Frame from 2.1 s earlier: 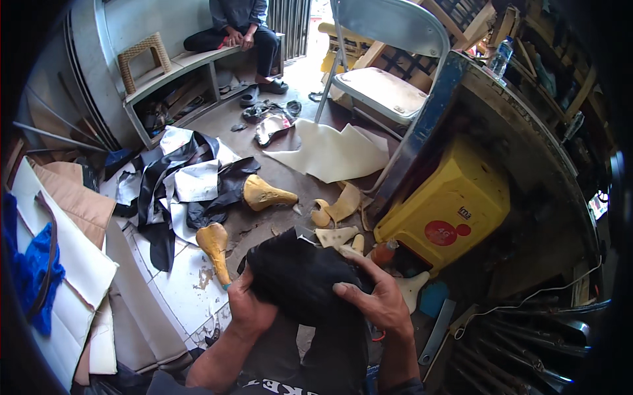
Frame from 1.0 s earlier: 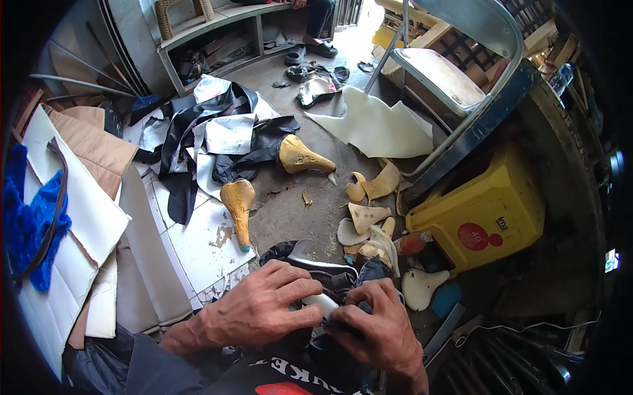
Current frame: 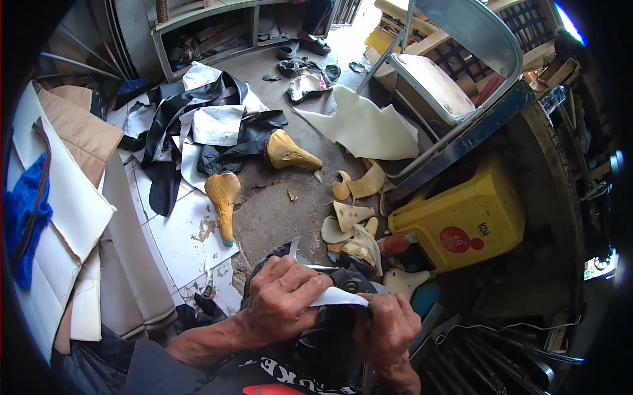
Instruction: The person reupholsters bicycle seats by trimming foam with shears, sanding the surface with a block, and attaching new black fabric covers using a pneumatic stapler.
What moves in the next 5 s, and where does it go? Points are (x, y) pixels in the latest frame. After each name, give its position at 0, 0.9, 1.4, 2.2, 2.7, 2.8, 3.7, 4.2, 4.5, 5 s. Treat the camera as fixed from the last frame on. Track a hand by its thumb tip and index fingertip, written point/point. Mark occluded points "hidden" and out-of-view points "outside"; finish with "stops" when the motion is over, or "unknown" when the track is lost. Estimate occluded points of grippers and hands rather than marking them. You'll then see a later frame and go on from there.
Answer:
bicycle seat with black fabric cover: (334, 294) (336, 291) (352, 291) (345, 281) (341, 282) (340, 283) (334, 275) (343, 280) (336, 283) (350, 269)
left hand: (315, 300)/(329, 283) (329, 287)/(315, 281) (320, 290)/(342, 268) (316, 283)/(337, 262) (320, 274)/(323, 268) (324, 274)/(320, 268) (344, 312)/(352, 285) (348, 296)/(348, 273) (324, 312)/(327, 292) (360, 309)/(364, 299)
right hand: (356, 304)/(368, 305) (349, 304)/(367, 290) (372, 322)/(383, 313) (372, 303)/(379, 282) (375, 288)/(383, 273) (376, 284)/(383, 275) (363, 270)/(359, 266) (358, 272)/(354, 264) (347, 285)/(344, 272) (379, 288)/(379, 276)

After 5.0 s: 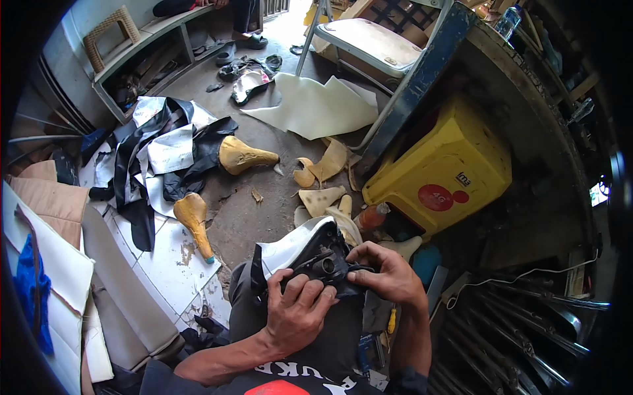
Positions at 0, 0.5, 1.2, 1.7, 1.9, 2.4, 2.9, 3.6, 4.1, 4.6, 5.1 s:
bicycle seat with black fabric cover: (310, 262) (306, 254) (306, 254) (311, 260) (311, 262) (312, 259) (312, 257) (304, 238) (321, 260) (324, 268) (320, 260)
blue pneumatic stapler: (366, 351) (366, 351) (374, 341) (394, 301) (385, 294) (379, 289) (376, 338) hidden hidden hidden hidden
left hand: (331, 302)/(330, 291) (321, 293)/(321, 283) (321, 297)/(317, 290) (322, 300)/(318, 296) (324, 302)/(318, 297) (321, 300)/(318, 295) (320, 302)/(316, 292) (286, 277)/(303, 248) (297, 302)/(324, 273) (311, 270)/(328, 253) (279, 263)/(257, 254)
right hand: (347, 276)/(346, 261) (372, 269)/(383, 257) (361, 347)/(383, 336) (384, 335)/(384, 331) (375, 328)/(375, 331) (375, 325)/(381, 330) (373, 348)/(384, 341) (341, 247)/(342, 223) (339, 293)/(336, 288) (349, 272)/(353, 268) (346, 278)/(351, 276)

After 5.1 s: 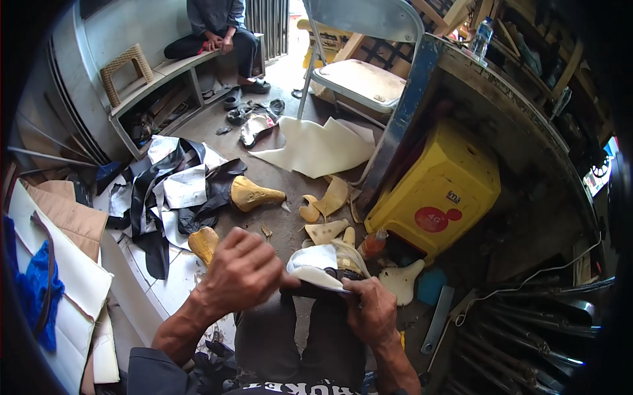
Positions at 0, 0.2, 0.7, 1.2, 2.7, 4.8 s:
bicycle seat with black fabric cover: (321, 275) (320, 281) (318, 281) (322, 284) (317, 282) (364, 253)
left hand: (285, 276)/(267, 267) (310, 297)/(301, 268) (308, 282)/(326, 265) (318, 279)/(322, 269) (317, 288)/(315, 273) (330, 280)/(295, 251)
right hand: (346, 291)/(349, 286) (347, 290)/(351, 285) (342, 293)/(342, 273) (336, 282)/(340, 273) (328, 286)/(333, 275) (375, 244)/(361, 235)

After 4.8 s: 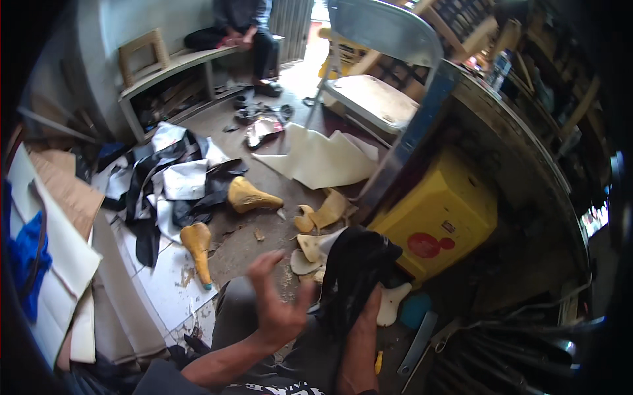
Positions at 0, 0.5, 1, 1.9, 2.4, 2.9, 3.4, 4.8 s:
bicycle seat with black fabric cover: (353, 272) (316, 289) (316, 283) (324, 292) (322, 285) (325, 281) (332, 302) (315, 318)
thin metal pick tool: hidden (380, 340) (360, 352) (371, 308) (363, 303) (370, 296) (432, 326) (343, 311)
left hand: (316, 295)/(285, 261) (302, 333)/(294, 317) (324, 336)/(319, 282) (323, 339)/(342, 306) (316, 336)/(336, 299) (316, 338)/(332, 299) (301, 347)/(324, 309) (296, 362)/(323, 353)
right hand: (365, 265)/(352, 253) (336, 302)/(341, 291) (346, 360)/(363, 356) (375, 326)/(378, 312) (360, 324)/(363, 311) (367, 309)/(374, 292) (402, 332)/(398, 326) (351, 321)/(351, 310)

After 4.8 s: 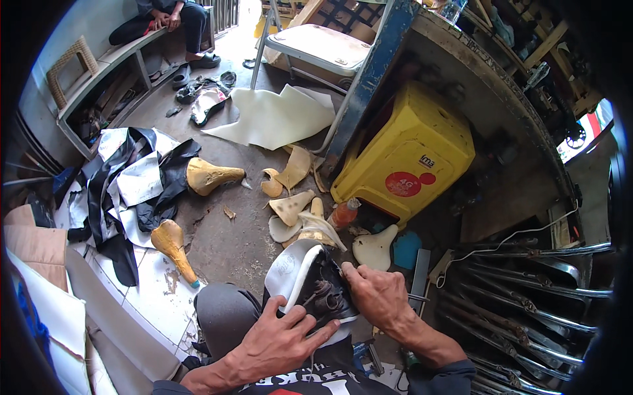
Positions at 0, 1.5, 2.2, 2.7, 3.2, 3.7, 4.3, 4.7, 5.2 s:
bicycle seat with black fabric cover: (316, 288) (321, 291) (318, 288) (313, 269) (290, 289) (305, 289) (303, 294) (300, 292) (306, 284)
thin metal pick tool: (342, 273) (347, 275) (378, 268) hidden hidden hidden hidden hidden hidden
left hand: (313, 342)/(337, 324) (318, 343)/(337, 326) (308, 340)/(333, 322) (282, 318)/(298, 277) (244, 312)/(227, 295) (307, 277)/(299, 244) (298, 264)/(293, 253) (298, 274)/(284, 253) (295, 268)/(280, 254)
right hand: (354, 281)/(350, 270) (358, 281)/(361, 278) (372, 262)/(377, 267) (367, 245)/(336, 229) (310, 270)/(302, 249) (313, 278)/(326, 254) (314, 265)/(320, 260) (321, 257)/(318, 254) (334, 259)/(330, 257)

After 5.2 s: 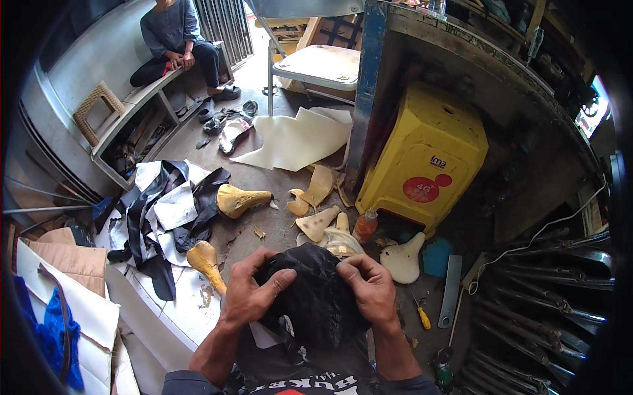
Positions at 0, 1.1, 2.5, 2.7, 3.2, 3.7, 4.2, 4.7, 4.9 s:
bicycle seat with black fabric cover: (310, 291) (321, 315) (319, 301) (318, 301) (322, 282) (321, 283) (329, 287) stops
left hand: (294, 275)/(285, 264) (314, 309)/(320, 286) (323, 296)/(332, 278) (322, 294)/(329, 275) (299, 263)/(309, 249) (293, 264)/(304, 254) (310, 277)/(309, 252) (300, 290)/(308, 258) (293, 296)/(306, 262)
right hand: (338, 268)/(336, 266) (370, 291)/(370, 274) (343, 284)/(341, 274) (339, 283)/(344, 278) (360, 245)/(346, 244) (356, 248)/(351, 247) (366, 250)/(352, 248) (375, 245)/(357, 244) (372, 248)/(354, 247)

